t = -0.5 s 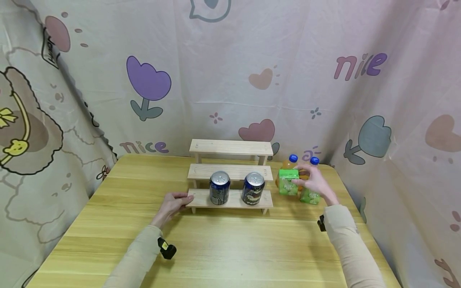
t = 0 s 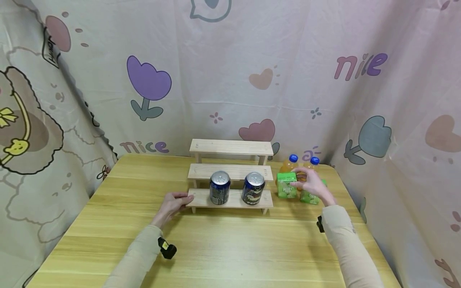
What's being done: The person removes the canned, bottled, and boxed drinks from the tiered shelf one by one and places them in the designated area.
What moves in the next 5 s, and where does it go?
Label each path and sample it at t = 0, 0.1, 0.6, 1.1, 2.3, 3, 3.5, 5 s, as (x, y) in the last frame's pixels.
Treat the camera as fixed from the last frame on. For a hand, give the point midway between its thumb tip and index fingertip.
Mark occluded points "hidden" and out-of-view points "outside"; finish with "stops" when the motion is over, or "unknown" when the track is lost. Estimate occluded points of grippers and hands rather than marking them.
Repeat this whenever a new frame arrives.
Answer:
dark blue drink can: (253, 189) (253, 189) (253, 189) (253, 189) (253, 189) (253, 189) (253, 188) (265, 190)
right hand: (288, 179) (288, 180) (290, 182) (295, 183) (277, 175) (251, 181) (249, 182) (261, 185)

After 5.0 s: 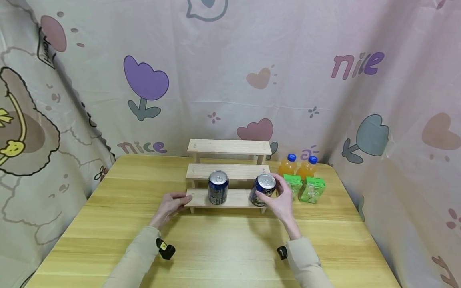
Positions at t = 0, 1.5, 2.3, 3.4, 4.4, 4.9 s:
dark blue drink can: (263, 190) (305, 195) (315, 201) (319, 204) stops
right hand: (260, 185) (304, 191) (314, 196) (318, 201) (318, 196) (291, 182)

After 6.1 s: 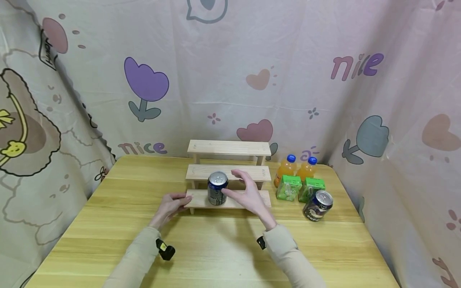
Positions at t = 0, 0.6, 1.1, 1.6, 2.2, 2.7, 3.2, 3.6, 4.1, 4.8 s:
dark blue drink can: (218, 188) (218, 188) (217, 188) (218, 188) (220, 188) (229, 187) (243, 184) (257, 183) (274, 186) (289, 195)
right hand: (223, 182) (214, 182) (210, 182) (210, 183) (212, 182) (221, 181) (237, 177) (253, 176) (272, 179) (288, 188)

